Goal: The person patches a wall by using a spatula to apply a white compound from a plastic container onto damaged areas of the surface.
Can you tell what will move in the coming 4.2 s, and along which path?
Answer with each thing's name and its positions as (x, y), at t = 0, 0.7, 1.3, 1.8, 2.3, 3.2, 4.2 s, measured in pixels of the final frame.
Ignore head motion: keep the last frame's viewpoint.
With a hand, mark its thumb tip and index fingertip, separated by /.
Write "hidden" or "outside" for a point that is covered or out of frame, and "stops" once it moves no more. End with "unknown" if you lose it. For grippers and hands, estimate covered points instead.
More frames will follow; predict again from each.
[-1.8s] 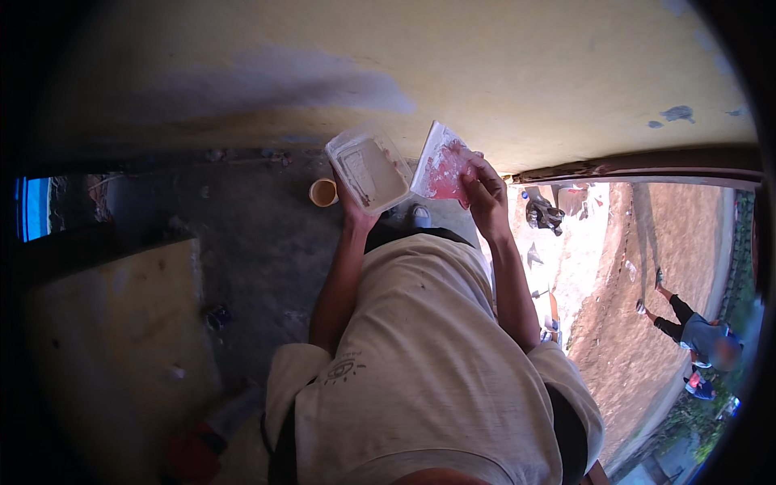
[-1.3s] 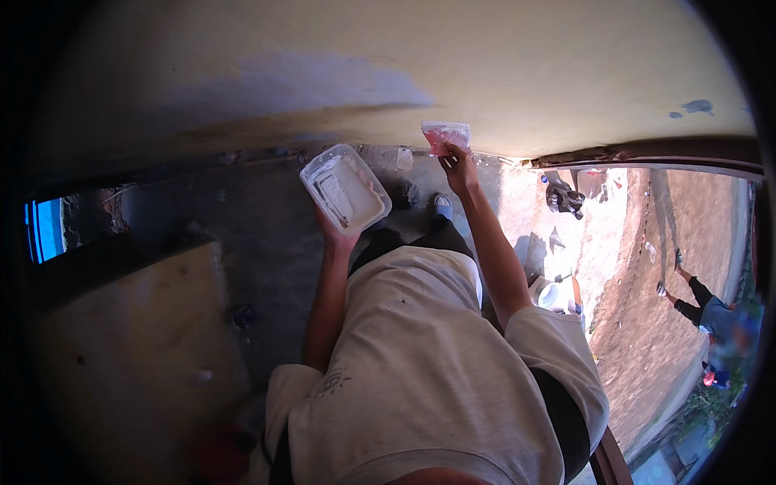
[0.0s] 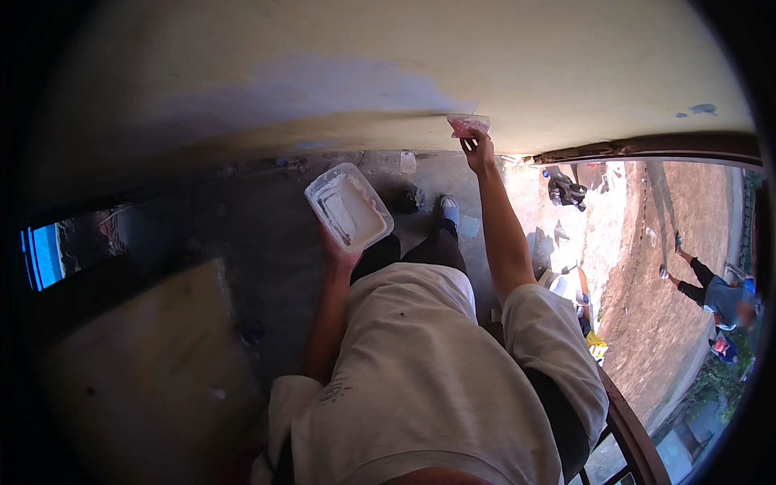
clear plastic container of white compound: (348, 207) (358, 174) (351, 171) (347, 167) (351, 161) (356, 170) (359, 167)
red plastic spatula: (468, 126) (449, 137) (464, 112) (462, 111) (479, 121) (470, 90) (489, 62)
left hand: (321, 207)/(345, 187) (327, 173)/(353, 154) (321, 170)/(345, 148) (318, 170)/(343, 149) (314, 159)/(344, 135) (318, 166)/(349, 140) (315, 176)/(343, 142)
right hand: (472, 129)/(469, 127) (459, 135)/(454, 134) (478, 120)/(472, 120) (473, 109)/(470, 109) (494, 128)/(489, 127) (509, 109)/(491, 99) (515, 81)/(501, 72)

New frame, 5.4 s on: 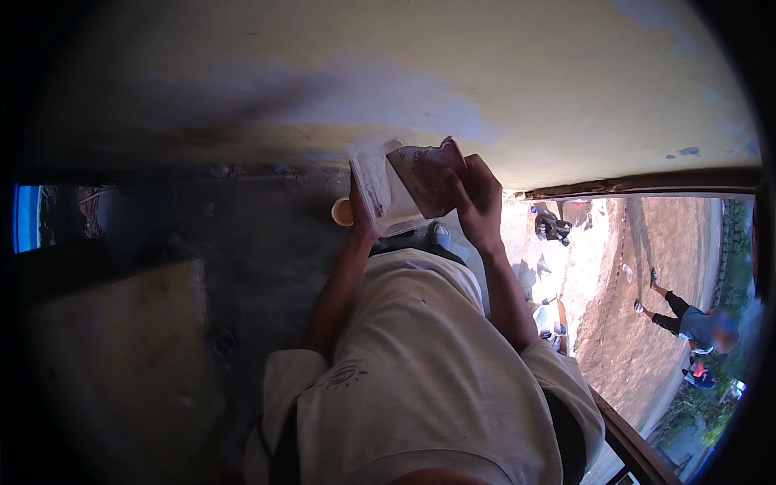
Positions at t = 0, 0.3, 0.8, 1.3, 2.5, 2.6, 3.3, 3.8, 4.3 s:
clear plastic container of white compound: (388, 186) (389, 180) (384, 188) (367, 193) (351, 188) (355, 189) (409, 180) (441, 175) (437, 175)
red plastic spatula: (428, 177) (411, 172) (383, 185) (377, 184) (345, 187) (358, 177) (419, 175) (483, 172) (496, 166)
left hand: (358, 169)/(390, 158) (354, 163)/(393, 155) (350, 170)/(390, 164) (332, 176)/(368, 166) (325, 179)/(353, 163) (324, 175)/(357, 160) (372, 161)/(414, 156) (412, 158)/(441, 152) (410, 164)/(435, 158)
right hand: (450, 173)/(452, 173) (425, 182)/(433, 173) (392, 190)/(401, 177) (386, 186)/(392, 168) (358, 187)/(353, 166) (372, 180)/(374, 171) (435, 167)/(438, 164) (499, 180)/(495, 170) (514, 175)/(499, 161)

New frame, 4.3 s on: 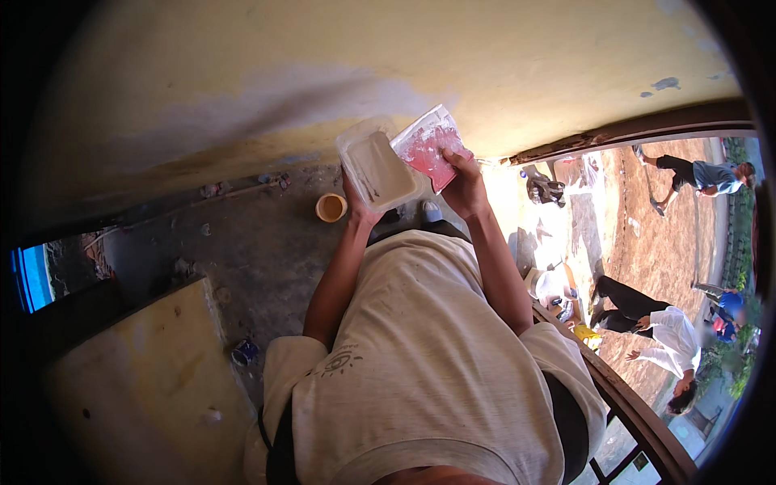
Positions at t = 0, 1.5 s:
clear plastic container of white compound: (378, 165) (382, 181)
red plastic spatula: (429, 145) (453, 77)
left hand: (346, 161)/(373, 148) (350, 185)/(373, 160)
right hand: (450, 152)/(433, 139) (468, 90)/(455, 85)

